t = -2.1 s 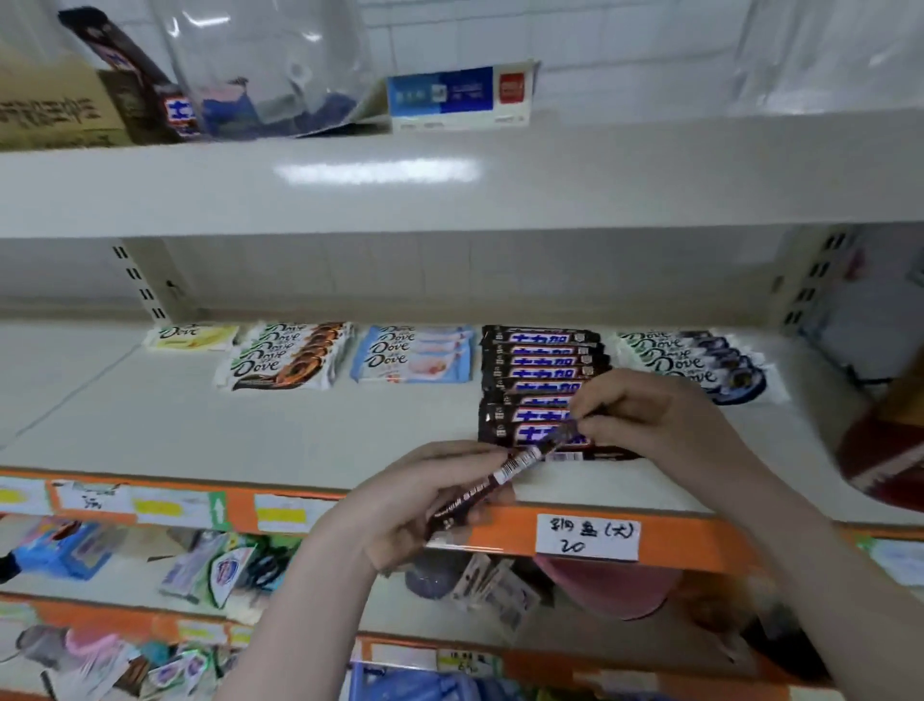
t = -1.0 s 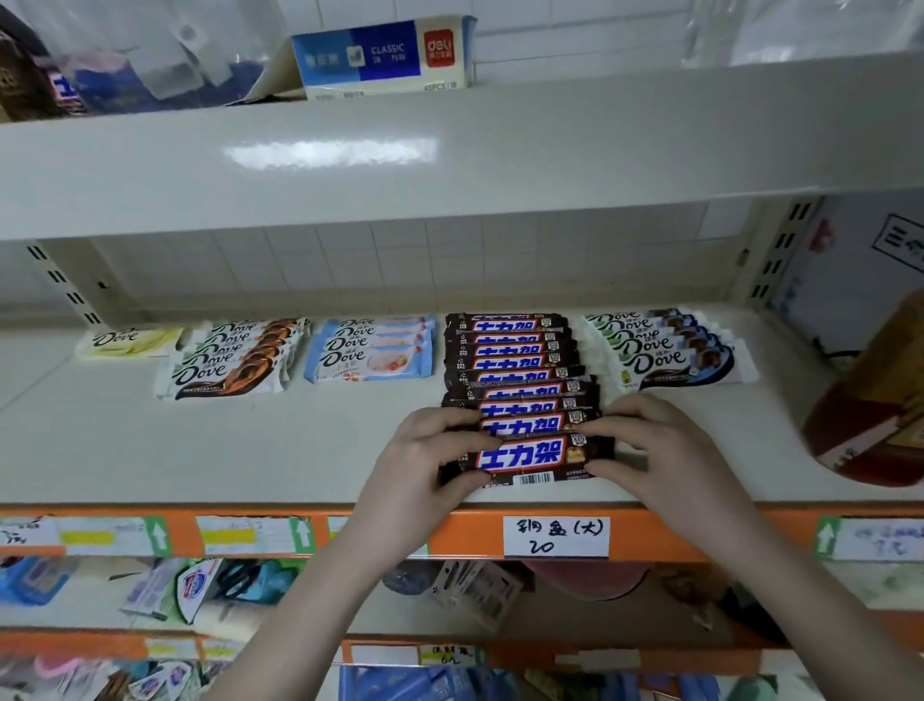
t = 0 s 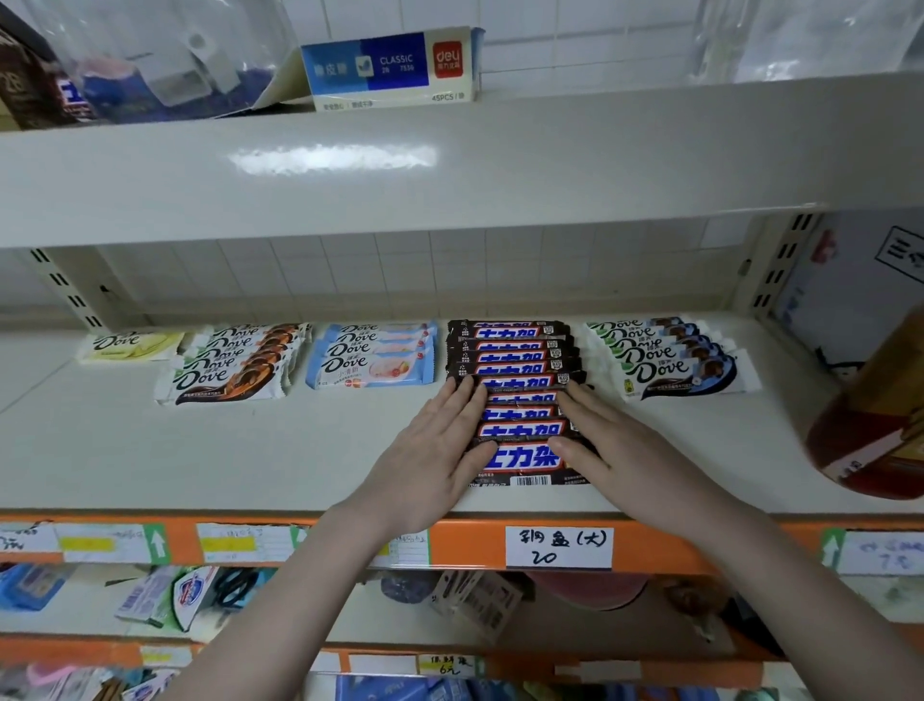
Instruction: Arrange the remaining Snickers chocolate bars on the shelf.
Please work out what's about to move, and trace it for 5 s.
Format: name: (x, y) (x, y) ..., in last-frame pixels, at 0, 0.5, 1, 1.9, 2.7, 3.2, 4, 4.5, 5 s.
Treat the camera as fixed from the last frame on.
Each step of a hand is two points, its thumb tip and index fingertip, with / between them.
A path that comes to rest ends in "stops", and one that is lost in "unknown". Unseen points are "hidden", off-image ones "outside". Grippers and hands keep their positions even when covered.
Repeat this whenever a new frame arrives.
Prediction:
left hand: (495, 443)/(485, 377) (499, 444)/(487, 380) (494, 407)/(483, 356) (509, 397)/(492, 353) (609, 341)/(590, 326) (620, 338)/(610, 321) (610, 324)/(613, 303) (612, 351)/(597, 355) (590, 339)/(581, 340)
right hand: (543, 439)/(539, 376) (539, 436)/(542, 372) (546, 392)/(547, 340) (521, 337)/(519, 320) (662, 374)/(673, 338) (660, 378)/(671, 341) (677, 375)/(683, 336) (685, 375)/(694, 339) (681, 376)/(694, 341)

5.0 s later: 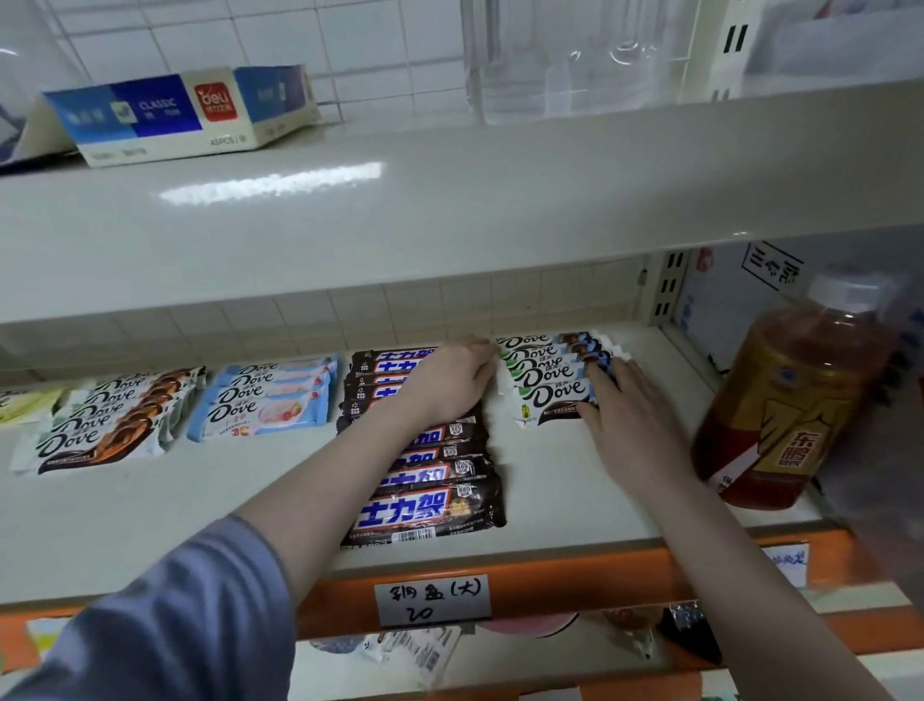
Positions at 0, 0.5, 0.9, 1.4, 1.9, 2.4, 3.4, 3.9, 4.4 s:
left hand: (489, 363)/(486, 363) (509, 346)/(511, 338) (520, 345)/(523, 339) (513, 344)/(515, 336) (525, 371)/(537, 345) (525, 373)/(536, 347) (504, 388)/(515, 363) (437, 395)/(437, 351) (185, 468)/(177, 411)
right hand: (575, 396)/(589, 358) (574, 398)/(586, 360) (573, 398)/(585, 361) (568, 402)/(583, 362) (562, 397)/(585, 358) (567, 395)/(586, 357) (575, 401)/(576, 375) (545, 417)/(555, 390) (300, 451)/(330, 412)

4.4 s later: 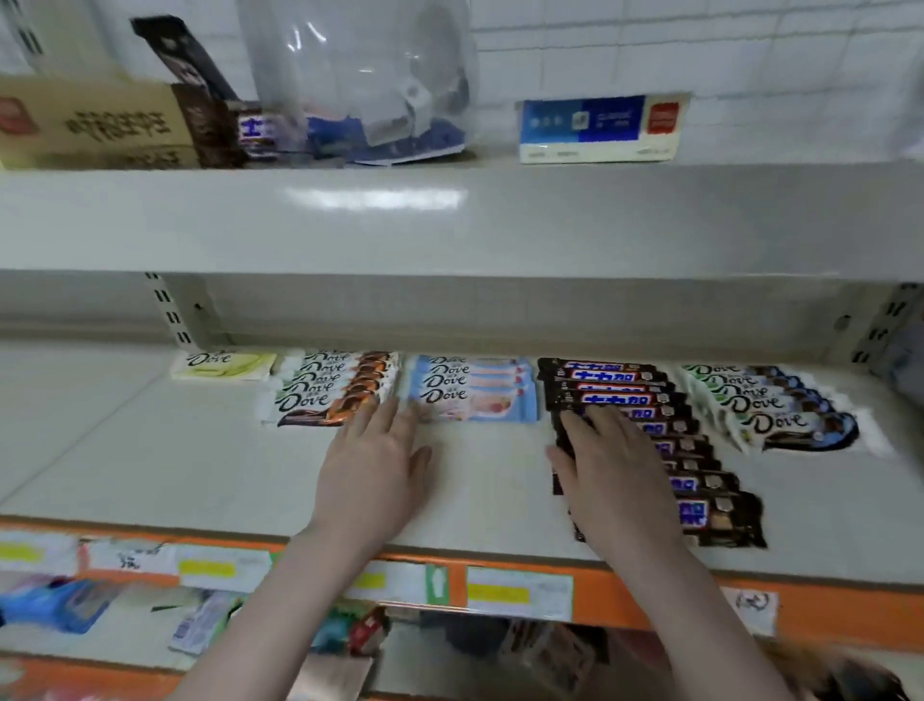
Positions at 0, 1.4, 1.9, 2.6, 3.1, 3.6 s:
left hand: (429, 440)/(416, 387) (285, 411)/(299, 368) (302, 406)/(313, 364) (240, 376)/(245, 347) (249, 377)/(256, 349) (245, 379)/(254, 349)
right hand: (549, 440)/(561, 409) (342, 411)/(349, 380) (329, 405)/(351, 363) (305, 401)/(330, 381) stops

